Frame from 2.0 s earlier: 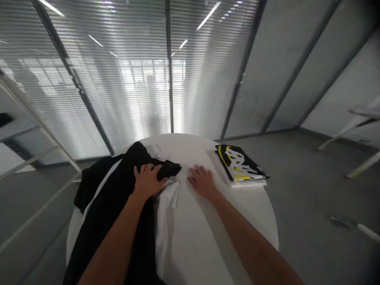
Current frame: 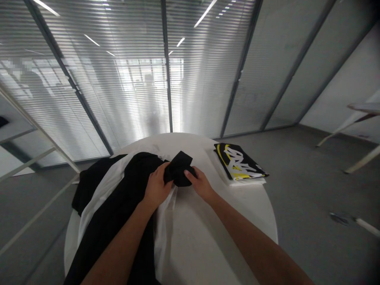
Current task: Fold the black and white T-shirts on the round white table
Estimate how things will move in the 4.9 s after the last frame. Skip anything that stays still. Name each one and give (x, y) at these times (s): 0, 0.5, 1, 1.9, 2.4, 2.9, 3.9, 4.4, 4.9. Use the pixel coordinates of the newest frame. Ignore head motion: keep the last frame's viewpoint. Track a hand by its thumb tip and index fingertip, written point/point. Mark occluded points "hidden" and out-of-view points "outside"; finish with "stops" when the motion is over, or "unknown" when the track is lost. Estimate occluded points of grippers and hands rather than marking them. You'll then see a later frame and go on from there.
black Nike T-shirt: (126, 207) (128, 206) (143, 195) (163, 154) (164, 187) (171, 203) (168, 212) (177, 216) (173, 214)
left hand: (170, 178)/(171, 163) (175, 178)/(176, 164) (174, 148)/(177, 148) (126, 80)/(143, 80) (98, 135)/(110, 130) (125, 150)/(119, 146) (129, 206)/(138, 205) (105, 244)/(104, 253) (133, 211)/(139, 208)
right hand: (185, 171)/(186, 174) (187, 177)/(183, 173) (197, 166)/(195, 161) (203, 162)/(198, 156) (217, 150)/(219, 155) (202, 138)/(205, 134) (210, 215)/(201, 207) (252, 216)/(239, 214) (192, 189)/(190, 180)

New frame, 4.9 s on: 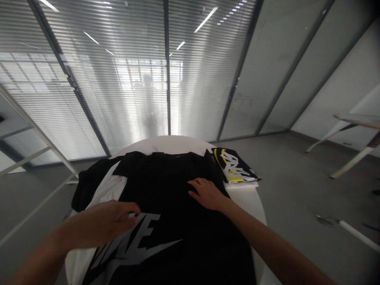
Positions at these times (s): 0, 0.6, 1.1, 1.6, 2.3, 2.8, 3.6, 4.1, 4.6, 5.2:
black Nike T-shirt: (173, 218) (173, 218) hidden hidden (175, 211) (172, 211) (173, 211) hidden hidden (171, 210)
left hand: (136, 212)/(141, 209) (151, 173)/(150, 167) (150, 172)/(150, 167) (150, 172)/(150, 167) (150, 172)/(150, 168) (126, 164)/(122, 160) (117, 165)/(115, 164) unknown
right hand: (191, 192)/(189, 183) (188, 180)/(187, 174) unknown

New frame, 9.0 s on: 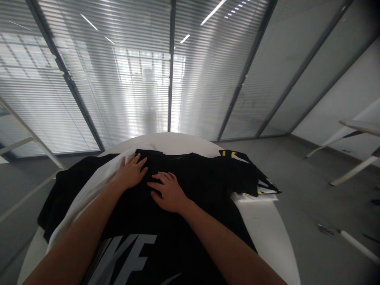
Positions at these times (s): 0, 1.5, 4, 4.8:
left hand: (147, 168)/(147, 158) (152, 173)/(154, 164) stops
right hand: (153, 193)/(147, 185) (157, 192)/(152, 191) unknown

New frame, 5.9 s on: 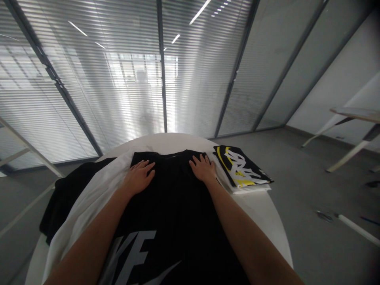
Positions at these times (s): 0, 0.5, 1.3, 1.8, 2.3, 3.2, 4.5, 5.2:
black Nike T-shirt: (172, 224) (172, 224) (174, 221) (174, 221) (174, 222) (174, 221) (162, 222) (151, 226)
right hand: (191, 162)/(194, 156) (194, 162)/(198, 154) (208, 164)/(209, 164) (205, 162)/(205, 153) (205, 163)/(203, 154) unknown

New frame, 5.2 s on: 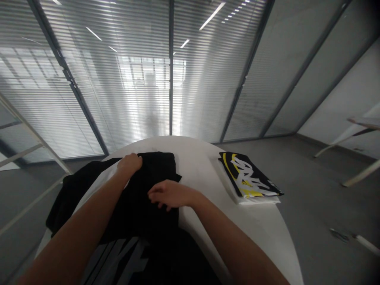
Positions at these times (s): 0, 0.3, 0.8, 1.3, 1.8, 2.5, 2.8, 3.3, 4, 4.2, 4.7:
black Nike T-shirt: (151, 230) (152, 229) (150, 229) (164, 222) (177, 213) (178, 215) (177, 217) (179, 217) (182, 223) stops
left hand: (141, 157)/(137, 159) (142, 168)/(136, 167) (142, 164)/(143, 158) (159, 159)/(160, 155) (173, 152)/(171, 145) (169, 177)/(165, 168) (170, 185)/(170, 176) (165, 187)/(169, 178) (182, 206)/(193, 201) (184, 211)/(191, 204) (176, 214)/(177, 212)
right hand: (150, 198)/(147, 197) (174, 175)/(174, 174) (172, 177)/(171, 167) (189, 166)/(184, 154) (198, 158)/(193, 151) (197, 172)/(195, 167) (199, 174)/(192, 170) (198, 168)/(199, 157) (196, 174)/(193, 171) (196, 170)/(196, 164) (197, 167)/(196, 164)

